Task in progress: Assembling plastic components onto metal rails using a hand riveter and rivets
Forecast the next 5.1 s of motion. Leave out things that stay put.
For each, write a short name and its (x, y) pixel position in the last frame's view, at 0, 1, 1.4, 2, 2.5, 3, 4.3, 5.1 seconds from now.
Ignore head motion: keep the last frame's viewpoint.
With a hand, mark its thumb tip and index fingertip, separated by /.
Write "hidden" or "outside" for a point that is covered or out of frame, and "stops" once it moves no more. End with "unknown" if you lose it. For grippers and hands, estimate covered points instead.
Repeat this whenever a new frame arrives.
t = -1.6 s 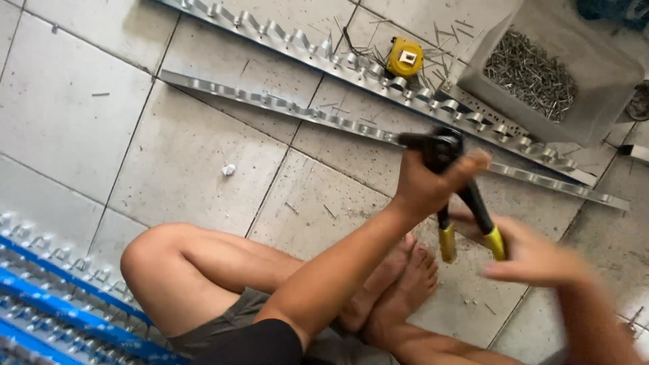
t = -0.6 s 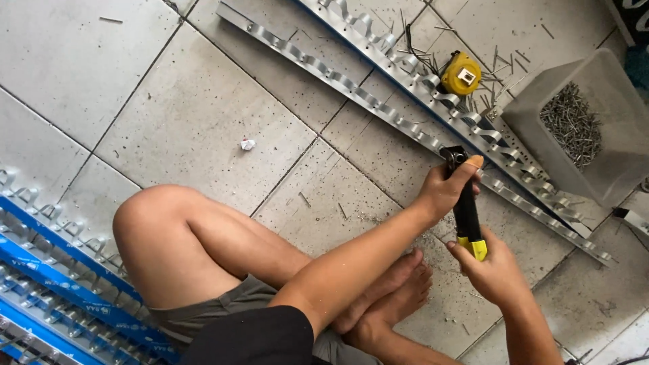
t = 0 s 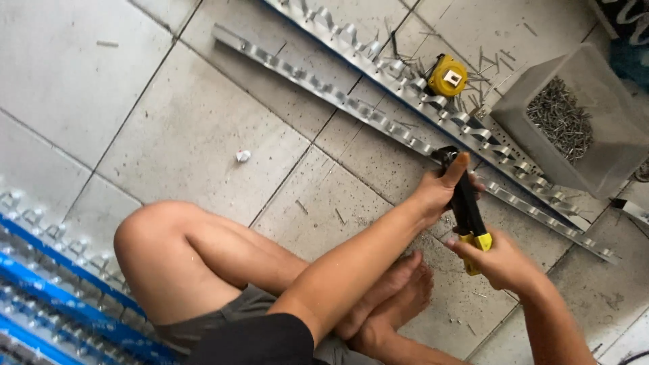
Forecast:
black hand riveter with yellow grips: (464, 205) (471, 211) (477, 212) (491, 214) (466, 260) (520, 273) (451, 197) (457, 198)
narrow metal rail with wavy clips: (418, 145) (455, 161) (462, 160) (476, 176) (476, 176) (476, 176) (442, 155) (429, 146)
left hand: (462, 160)/(472, 178) (464, 169)/(476, 188) (465, 154)/(477, 178) (498, 202)/(486, 188) (470, 272)/(455, 234) (535, 301)/(508, 264) (481, 157)/(466, 175) (467, 154)/(467, 165)
right hand: (450, 243)/(464, 254) (448, 262)/(465, 270) (479, 274)/(488, 275) (513, 294)/(519, 292) (590, 126)/(596, 106) (640, 119)/(648, 111) (432, 245)/(437, 228) (451, 243)/(454, 241)

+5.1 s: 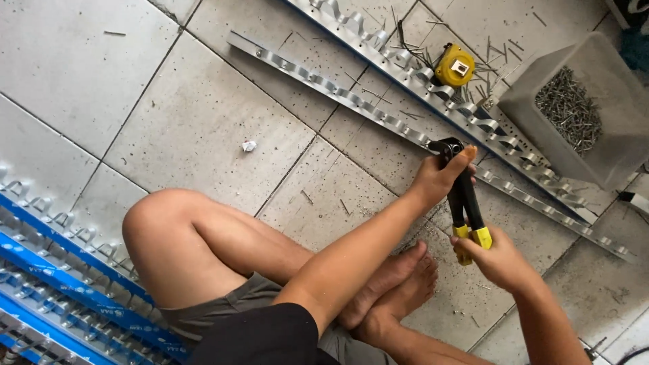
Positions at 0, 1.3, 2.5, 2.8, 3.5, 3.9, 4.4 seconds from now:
black hand riveter with yellow grips: (461, 198) (460, 192) (464, 185) (474, 198) (462, 253) (483, 262) (494, 267)
narrow metal rail with wavy clips: (434, 146) (447, 150) (466, 157) (467, 164) stops
left hand: (472, 155)/(472, 165) (450, 145)/(466, 173) (459, 149)/(472, 171) (491, 181)/(480, 177) (462, 263)/(455, 240) (489, 281)/(478, 254) (488, 290)/(487, 256)
right hand: (455, 243)/(458, 241) (447, 240)/(459, 242) (450, 233)/(455, 239) (482, 263)/(490, 265) (563, 118)/(567, 107) (575, 104)/(576, 105) (532, 248)/(530, 234)

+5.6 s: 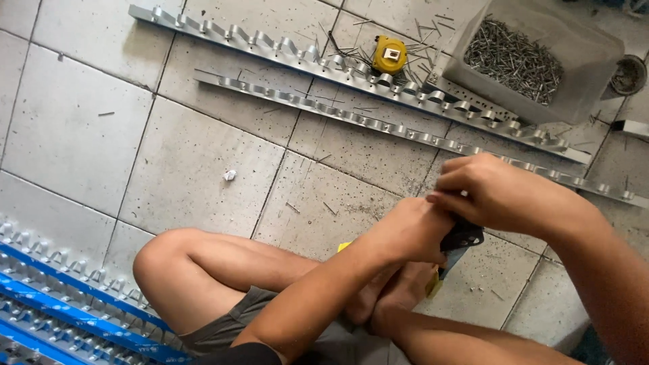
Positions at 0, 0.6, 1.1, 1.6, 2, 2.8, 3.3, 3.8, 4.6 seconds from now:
black hand riveter with yellow grips: (456, 241) (407, 173) (406, 174) (414, 166) (438, 183) (448, 182) (453, 185) (455, 189) (448, 166)
narrow metal rail with wavy clips: (424, 138) (410, 150) (406, 151) (421, 150) (447, 159) (452, 154) (462, 157) (462, 155) (466, 160)
left hand: (435, 259)/(448, 225) (401, 125)/(410, 147) (394, 130)/(408, 151) (376, 131)/(409, 143) (417, 144)/(439, 159) (422, 141)/(448, 159) (423, 145)/(451, 160) (424, 146)/(450, 160) (453, 175)/(438, 150)
right hand: (434, 203)/(447, 208) (400, 221)/(414, 215) (414, 221)/(426, 214) (424, 205)/(447, 201) (452, 237)/(459, 230) (447, 231)/(464, 232) (448, 235)/(464, 238) (476, 246)/(480, 242) (502, 215)/(506, 229)

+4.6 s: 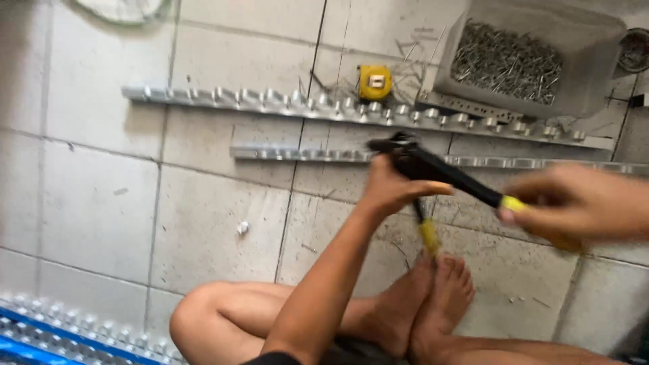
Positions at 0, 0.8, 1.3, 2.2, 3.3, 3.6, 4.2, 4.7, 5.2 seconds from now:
black hand riveter with yellow grips: (441, 180) (447, 249) (463, 257) (434, 196) (427, 196) (440, 185) (451, 195) (446, 194) (445, 198)
narrow metal rail with wavy clips: (461, 161) (461, 161) (461, 161) (461, 161) (456, 162) (463, 163) (485, 164) stops
left hand: (446, 191)/(427, 167) (455, 269)/(441, 241) (477, 277)/(456, 247) (438, 173)/(425, 185) (417, 169)/(428, 178) (406, 160)/(434, 161) (431, 151)/(452, 171) (408, 159)/(440, 170) (390, 167)/(433, 176)
right hand: (505, 223)/(512, 235) (511, 87)/(504, 79) (542, 88)/(541, 76) (472, 266)/(447, 224) (440, 245)/(443, 239) (466, 230)/(488, 231) (453, 257)/(465, 259) (454, 249)/(469, 247) (459, 247)/(478, 222)

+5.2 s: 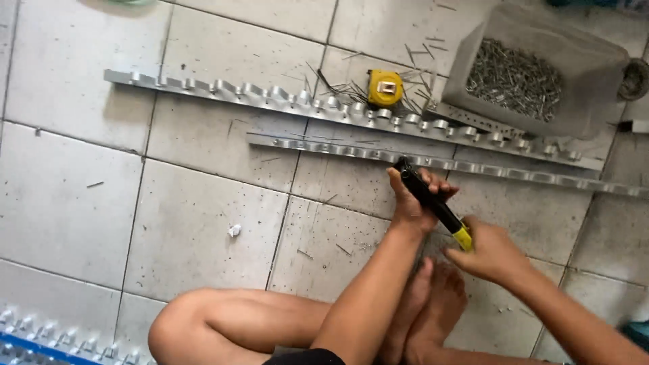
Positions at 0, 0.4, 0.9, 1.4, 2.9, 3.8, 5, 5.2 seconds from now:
black hand riveter with yellow grips: (434, 204) (432, 217) (436, 202) (447, 199) (472, 209) (430, 242) (471, 249) (471, 248)
left hand: (381, 170)/(424, 182) (378, 177)/(426, 190) (379, 173)/(431, 181) (445, 173)/(446, 173) (483, 229)/(476, 212) (436, 255)/(419, 234) (460, 273)/(451, 236) (459, 273)/(453, 234)
right hand: (447, 253)/(464, 227) (450, 285)/(470, 247) (458, 247)/(463, 236) (450, 246)/(462, 248) (538, 285)/(535, 282) (509, 55)/(510, 45) (462, 216)/(445, 184) (459, 215)/(442, 185)

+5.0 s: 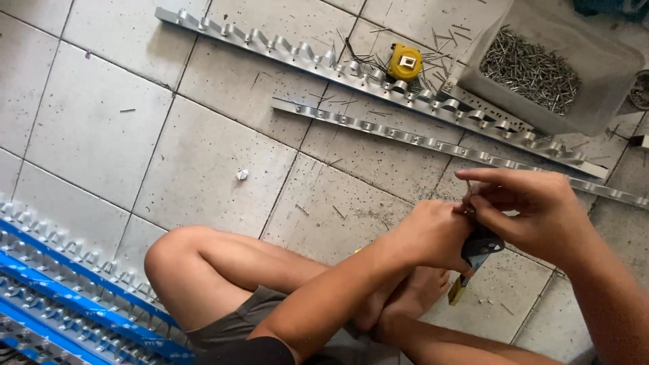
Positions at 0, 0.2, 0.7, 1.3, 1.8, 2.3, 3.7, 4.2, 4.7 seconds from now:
black hand riveter with yellow grips: (479, 249) (478, 248) (473, 245) (389, 265) (383, 245) (493, 256) (433, 196) (436, 191) (439, 190)
narrow metal rail with wavy clips: (485, 158) (485, 158) (485, 158) (485, 158) (485, 158) (485, 158) (479, 173) (489, 169) (503, 170)
small silver rivet: (469, 189) (466, 186) (444, 229) hidden hidden (497, 212) hidden hidden hidden
left hand: (463, 270)/(461, 234) (462, 271)/(463, 233) (457, 273)/(451, 240) (402, 287)/(382, 252) (395, 262)/(370, 228) (481, 265)/(481, 237) (438, 156)/(436, 170) (422, 148)/(436, 167) (407, 155)/(437, 168)
right hand: (473, 209)/(462, 176) (472, 209)/(459, 177) (486, 217)/(475, 204) (474, 201)/(473, 186) (480, 190)/(494, 205) (507, 225)/(499, 208) (431, 252)/(447, 250) (457, 246)/(462, 237) (453, 246)/(461, 238)

